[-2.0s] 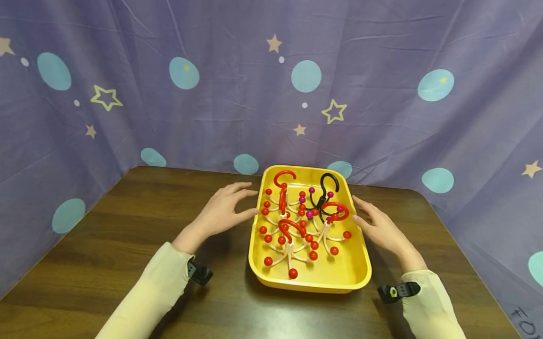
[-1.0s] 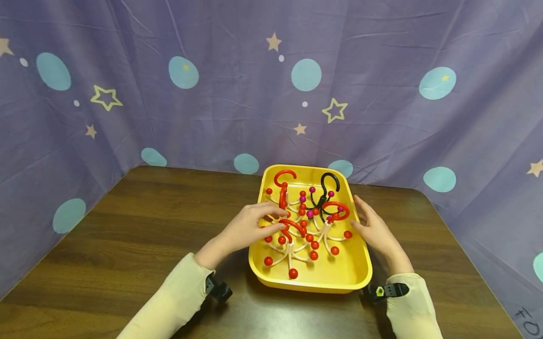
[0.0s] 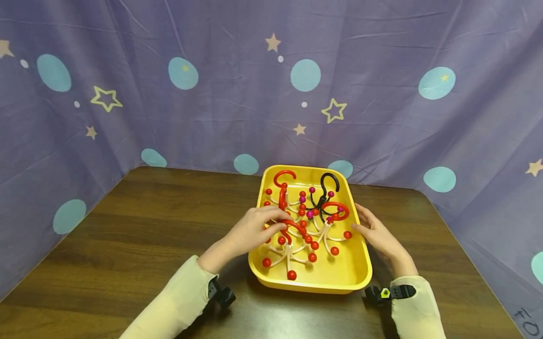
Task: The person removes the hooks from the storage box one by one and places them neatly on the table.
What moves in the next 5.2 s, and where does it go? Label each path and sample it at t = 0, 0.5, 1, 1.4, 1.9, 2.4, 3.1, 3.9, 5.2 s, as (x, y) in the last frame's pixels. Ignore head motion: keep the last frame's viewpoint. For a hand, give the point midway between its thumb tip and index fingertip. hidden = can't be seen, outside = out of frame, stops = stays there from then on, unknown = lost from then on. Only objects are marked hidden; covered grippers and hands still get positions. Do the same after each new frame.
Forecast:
red and white multi-prong hook: (288, 247) (287, 242) (279, 235) (271, 226) (256, 217) (248, 205) (243, 194) (237, 184) (231, 187)
left hand: (283, 224) (280, 215) (274, 207) (264, 199) (250, 188) (240, 178) (231, 167) (224, 158) (220, 166)

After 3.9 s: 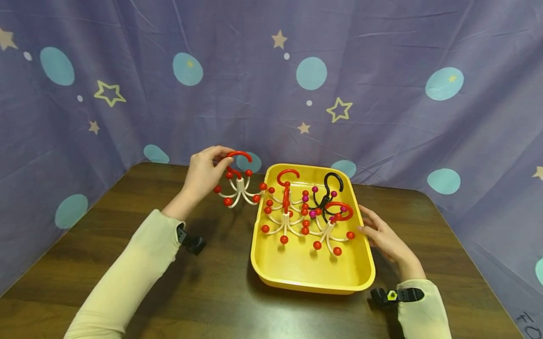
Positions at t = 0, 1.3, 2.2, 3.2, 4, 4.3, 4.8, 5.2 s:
left hand: (228, 155) (223, 163) (224, 166) (236, 163) (270, 180) (280, 189) (286, 194) (283, 192)

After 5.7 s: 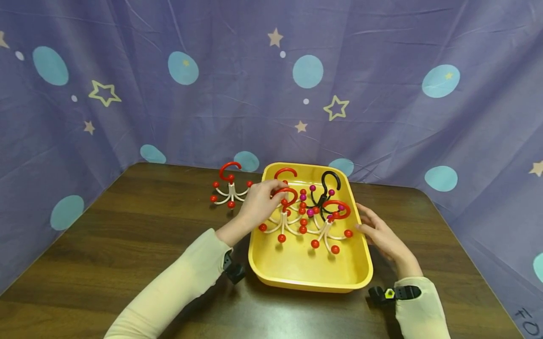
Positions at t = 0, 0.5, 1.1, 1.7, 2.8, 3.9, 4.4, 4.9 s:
red and white multi-prong hook: (283, 215) (283, 210) (280, 202) (267, 197) (232, 199) (224, 206) (225, 208) (228, 210)
left hand: (282, 189) (282, 184) (275, 175) (261, 167) (221, 170) (213, 179) (214, 181) (217, 184)

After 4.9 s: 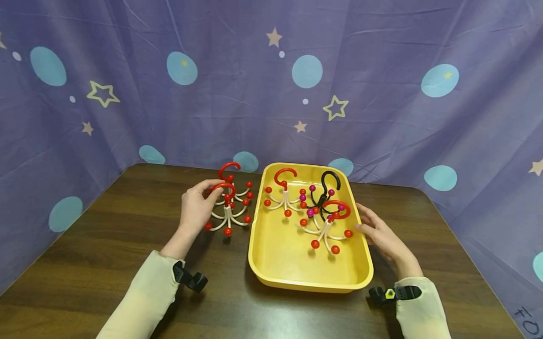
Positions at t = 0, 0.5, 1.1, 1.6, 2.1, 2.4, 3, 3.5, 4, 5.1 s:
red and white multi-prong hook: (328, 225) (328, 225) (328, 225) (328, 225) (328, 225) (328, 225) (328, 225) (328, 225) (328, 225) (317, 218)
left hand: (216, 185) (221, 183) (242, 170) (270, 169) (297, 177) (313, 182) (335, 196) (338, 204) (337, 203) (320, 191)

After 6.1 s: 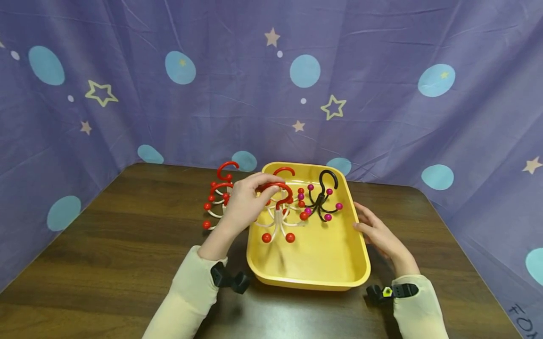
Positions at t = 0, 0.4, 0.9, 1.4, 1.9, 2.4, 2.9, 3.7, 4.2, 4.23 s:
red and white multi-prong hook: (278, 214) (266, 211) (244, 213) (227, 214) (220, 218) (219, 223) (217, 226) (218, 231) stops
left hand: (276, 184) (262, 181) (238, 183) (221, 185) (213, 189) (213, 194) (209, 200) (211, 209) (218, 211) (219, 210)

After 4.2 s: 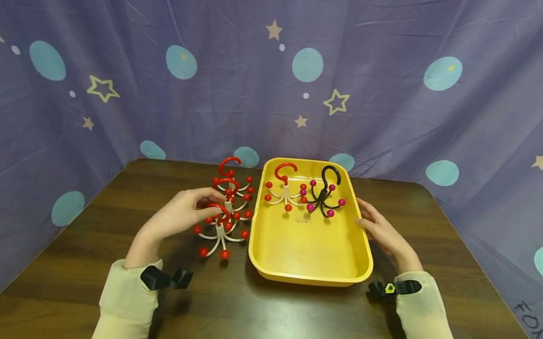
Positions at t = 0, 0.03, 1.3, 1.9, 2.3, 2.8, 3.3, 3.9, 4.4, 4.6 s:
red and white multi-prong hook: (286, 187) (286, 187) (286, 187) (286, 187) (286, 187) (287, 188) (286, 189) (286, 185) (283, 178) (282, 175)
left hand: (219, 207) (220, 207) (279, 175) (289, 162) (288, 157) (282, 163) (281, 166) (282, 160) (280, 152) (276, 149)

